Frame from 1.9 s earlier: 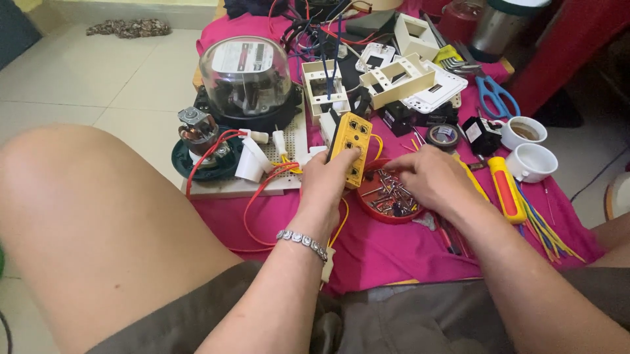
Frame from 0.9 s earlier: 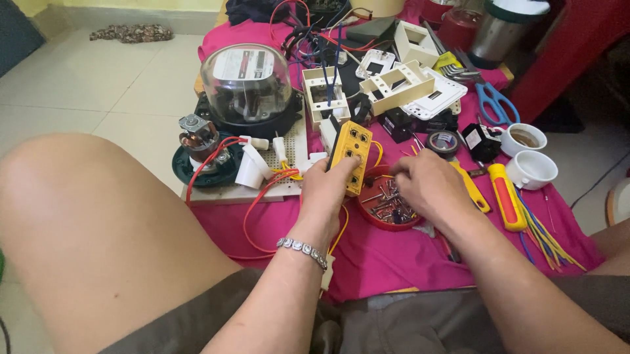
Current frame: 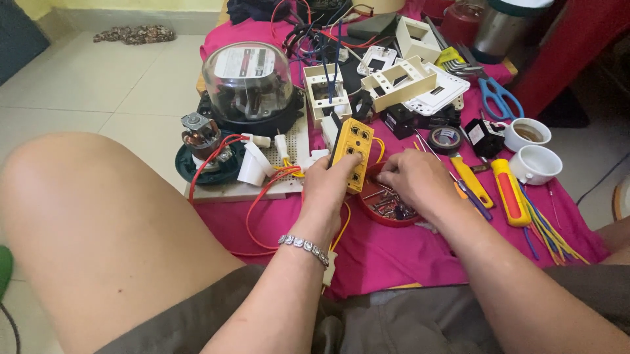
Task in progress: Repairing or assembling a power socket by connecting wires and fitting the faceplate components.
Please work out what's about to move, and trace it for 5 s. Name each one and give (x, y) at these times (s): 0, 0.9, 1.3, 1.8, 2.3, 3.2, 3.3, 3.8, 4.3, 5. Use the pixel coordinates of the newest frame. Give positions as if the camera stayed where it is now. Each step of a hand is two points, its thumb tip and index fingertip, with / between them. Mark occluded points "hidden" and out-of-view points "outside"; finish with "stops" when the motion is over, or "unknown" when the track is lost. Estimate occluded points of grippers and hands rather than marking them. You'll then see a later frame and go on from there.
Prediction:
yellow three-outlet power socket: (351, 154) (352, 145) (358, 144) (364, 144) (353, 145) (346, 149) (345, 149) (343, 140) (321, 137) (326, 139)
long red-handled screwdriver: (446, 202) (446, 202) (446, 202) (446, 202) (446, 202) (446, 202) (450, 200) (481, 181) (458, 173) (448, 173)
small metal screw: hidden (382, 131) (364, 152) hidden hidden hidden hidden hidden hidden hidden
left hand: (360, 157)/(344, 157) (343, 136)/(342, 145) (350, 134)/(348, 143) (362, 141)/(356, 144) (366, 151)/(348, 141) (358, 152)/(338, 142) (359, 153)/(339, 142) (359, 149)/(338, 134) (335, 142)/(312, 134) (340, 147)/(315, 133)
right hand: (385, 181)/(385, 180) (393, 134)/(388, 124) (366, 155)/(366, 147) (362, 159)/(383, 148) (439, 165)/(442, 160) (448, 224)/(457, 210) (446, 222)/(456, 209) (469, 206)/(462, 177) (453, 196)/(442, 168) (448, 187)/(436, 171)

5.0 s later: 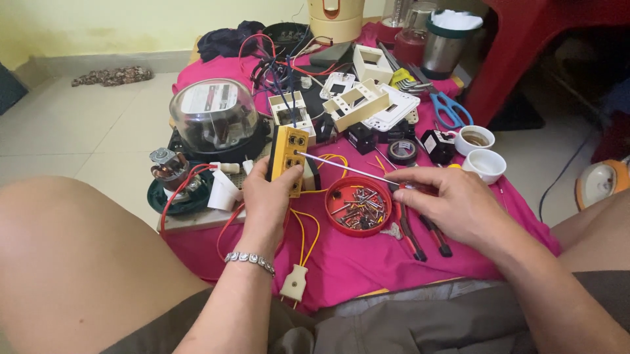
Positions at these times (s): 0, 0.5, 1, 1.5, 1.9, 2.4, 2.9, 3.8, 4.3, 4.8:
yellow three-outlet power socket: (288, 160) (289, 160) (292, 158) (292, 158) (293, 157) (295, 155) (295, 155) (306, 157) (283, 151) (281, 155)
long red-handled screwdriver: (391, 182) (392, 183) (392, 192) (393, 192) (398, 191) (388, 193) (377, 206) (397, 212) (392, 207) (381, 222)
left hand: (301, 167)/(279, 156) (303, 171)/(280, 157) (304, 176)/(285, 159) (302, 175)/(284, 159) (298, 176)/(282, 155) (303, 177)/(286, 154) (302, 177)/(287, 153) (311, 172)/(287, 149) (281, 152)/(287, 149) (281, 159)/(283, 154)
right hand: (400, 195)/(390, 180) (401, 204)/(391, 180) (402, 197)/(388, 194) (406, 188)/(402, 196) (409, 183)/(411, 200) (399, 197)/(389, 196) (385, 222)/(366, 200) (407, 201)/(395, 223) (396, 216)/(383, 201) (381, 232)/(369, 212)

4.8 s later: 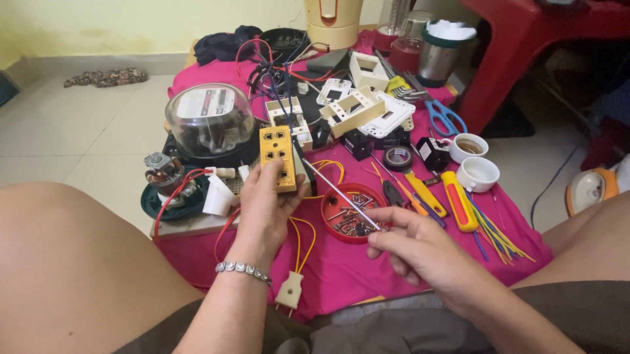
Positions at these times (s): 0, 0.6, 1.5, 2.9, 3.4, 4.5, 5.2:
yellow three-outlet power socket: (278, 158) (272, 157) (272, 152) (284, 152) (290, 155) stops
left hand: (277, 163)/(279, 158) (272, 164)/(276, 156) (272, 157)/(264, 150) (273, 148)/(271, 152) (266, 154)/(276, 159) (269, 156)/(280, 156) (295, 165)/(283, 155)
right hand: (376, 236)/(364, 216) (371, 240)/(358, 218) (370, 242)/(360, 216) (379, 241)/(369, 215) (384, 237)/(370, 212) (372, 240)/(369, 233) (370, 245)/(360, 233)

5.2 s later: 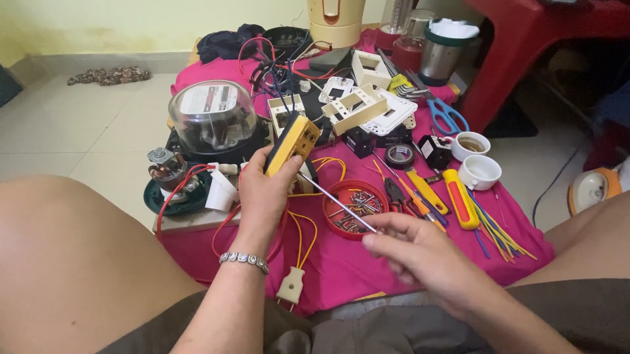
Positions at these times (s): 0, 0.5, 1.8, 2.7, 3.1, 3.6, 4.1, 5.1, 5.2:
yellow three-outlet power socket: (293, 148) (297, 147) (300, 146) (302, 143) (298, 146) (302, 148) (304, 146) (308, 148) (313, 149)
long red-handled screwdriver: (370, 228) (370, 230) (363, 232) (371, 234) (365, 232) (369, 236) (364, 241) (362, 236) (364, 236)
left hand: (296, 161)/(284, 151) (299, 160)/(288, 150) (303, 160)/(295, 148) (304, 158)/(297, 148) (301, 160)/(293, 150) (305, 162)/(296, 152) (304, 162)/(297, 152) (309, 164)/(299, 153) (313, 165)/(304, 150)
right hand: (371, 241)/(360, 230) (385, 227)/(353, 223) (372, 238)/(348, 225) (382, 230)/(347, 221) (368, 243)/(354, 216) (385, 232)/(355, 222) (362, 252)/(344, 223) (366, 246)/(347, 224) (371, 241)/(345, 227)

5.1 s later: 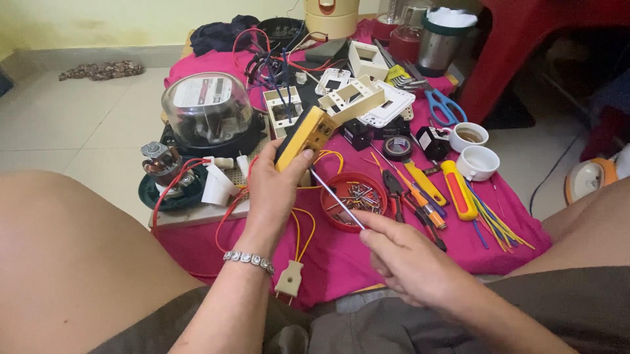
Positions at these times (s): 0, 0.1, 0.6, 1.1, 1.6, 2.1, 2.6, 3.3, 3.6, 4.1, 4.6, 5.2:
yellow three-outlet power socket: (306, 140) (311, 140) (302, 137) (286, 128) (289, 128) (285, 135) (286, 136) (284, 138) (268, 124) (258, 140) (265, 149) (272, 143)
long red-handled screwdriver: (362, 228) (365, 228) (364, 229) (379, 223) (374, 227) (364, 225) (356, 225) (359, 228) (366, 227) (377, 225) (371, 227) (423, 163)
left hand: (307, 156)/(297, 145) (311, 157)/(302, 142) (302, 153)/(296, 145) (295, 153)/(284, 135) (296, 150)/(290, 136) (283, 144)/(287, 144) (284, 144)/(287, 143) (249, 143)/(282, 136) (273, 149)/(248, 130) (271, 158)/(249, 145) (283, 161)/(238, 149) (317, 183)/(311, 173)
right hand: (366, 238)/(347, 216) (371, 233)/(344, 219) (372, 231)/(343, 222) (378, 220)/(362, 217) (372, 227)/(359, 222) (368, 231)/(354, 227) (364, 233)/(350, 229) (363, 234)/(351, 231) (365, 233)/(352, 229) (367, 233)/(353, 228) (367, 233)/(353, 228) (429, 183)/(432, 164)

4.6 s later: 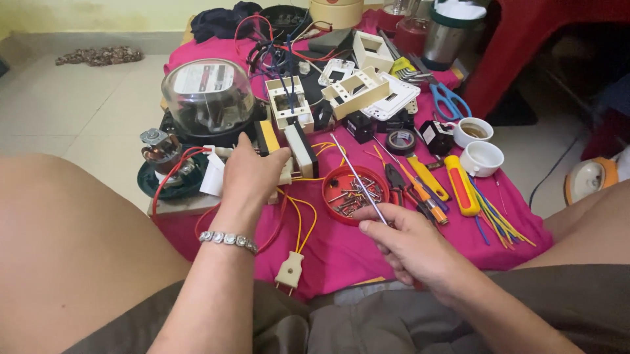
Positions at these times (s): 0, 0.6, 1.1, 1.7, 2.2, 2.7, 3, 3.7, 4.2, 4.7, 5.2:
long red-handled screwdriver: (382, 218) (430, 157) (426, 146) (428, 88) (434, 59) stops
left hand: (286, 151)/(239, 138) (320, 175)/(314, 165) (335, 191)/(325, 173) (331, 170)/(328, 169) (334, 163)/(330, 160) (332, 156)/(329, 160) (326, 155)/(325, 157) (337, 152)/(329, 147) (341, 150)/(334, 145) (339, 155)/(332, 151) (339, 154)/(331, 150)
right hand: (368, 226)/(355, 221) (432, 178)/(436, 159) (427, 169)/(437, 150) (410, 170)/(426, 143) (401, 188)/(421, 163) (396, 168)/(409, 150) (384, 153)/(398, 136) (386, 153)/(395, 129) (391, 154)/(402, 133) stops

